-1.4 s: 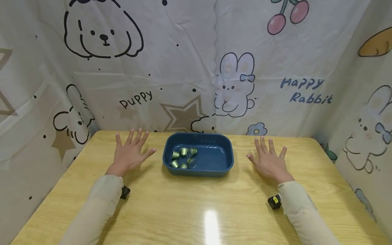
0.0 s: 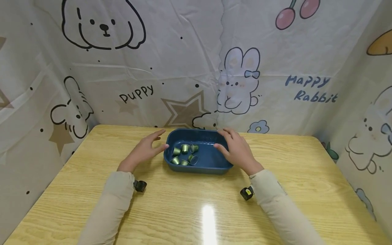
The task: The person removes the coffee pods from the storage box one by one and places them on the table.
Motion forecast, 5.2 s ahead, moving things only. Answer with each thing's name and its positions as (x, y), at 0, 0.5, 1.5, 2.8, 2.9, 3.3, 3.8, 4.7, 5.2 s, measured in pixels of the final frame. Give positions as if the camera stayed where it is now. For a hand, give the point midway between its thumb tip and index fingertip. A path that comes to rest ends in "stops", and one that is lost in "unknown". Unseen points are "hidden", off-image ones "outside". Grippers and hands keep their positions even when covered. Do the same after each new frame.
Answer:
left hand: (168, 138) (170, 139) (170, 144) stops
right hand: (215, 138) (202, 140) (192, 147) (191, 155) stops

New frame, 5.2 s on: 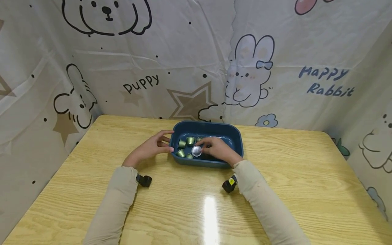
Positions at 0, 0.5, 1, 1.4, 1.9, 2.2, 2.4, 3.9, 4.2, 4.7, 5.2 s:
green coffee pod: (197, 151) (199, 142) (201, 138) (205, 134) (214, 130) (221, 129) (228, 128) (251, 136) stops
right hand: (198, 147) (201, 139) (204, 137) (208, 133) (216, 129) (223, 128) (230, 127) (251, 135) stops

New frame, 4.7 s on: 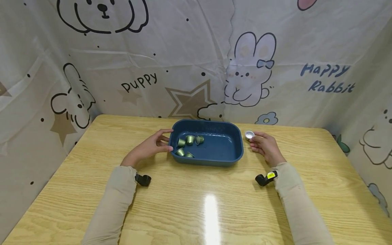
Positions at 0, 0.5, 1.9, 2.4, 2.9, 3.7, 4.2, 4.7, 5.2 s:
right hand: (250, 134) (250, 134) (251, 127) (234, 124) (211, 125) (194, 137) (189, 145) (188, 149) (188, 152)

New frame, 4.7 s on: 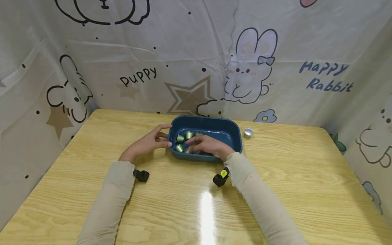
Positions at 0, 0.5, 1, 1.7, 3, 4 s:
green coffee pod: (187, 151) (187, 151) (187, 151) (189, 151) (193, 145) (214, 132)
right hand: (187, 146) (187, 148) (188, 149) (188, 150) (189, 144) (209, 132)

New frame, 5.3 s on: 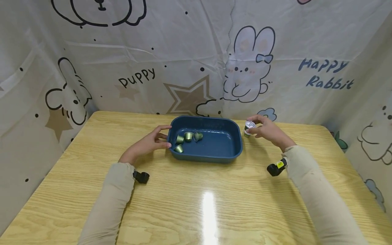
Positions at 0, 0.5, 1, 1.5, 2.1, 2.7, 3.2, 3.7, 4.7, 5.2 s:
green coffee pod: (250, 125) (259, 127) (263, 131) stops
right hand: (245, 126) (253, 126) (258, 130) (260, 132) (258, 132) (261, 132) (264, 132) (262, 131) (238, 122) (217, 120)

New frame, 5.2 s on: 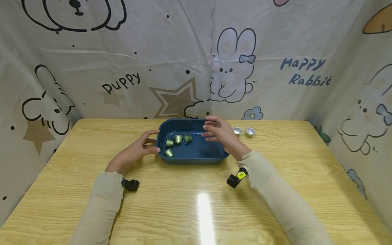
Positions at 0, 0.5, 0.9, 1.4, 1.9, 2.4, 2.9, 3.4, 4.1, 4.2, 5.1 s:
green coffee pod: (187, 139) (187, 139) (187, 139) (187, 139) (188, 139) (187, 139) (187, 138) (186, 135) (187, 133) (187, 133) (211, 126)
right hand: (205, 121) (191, 125) (186, 130) (184, 135) (184, 136) (184, 137) (184, 137) (185, 134) (187, 133) (187, 133) (211, 126)

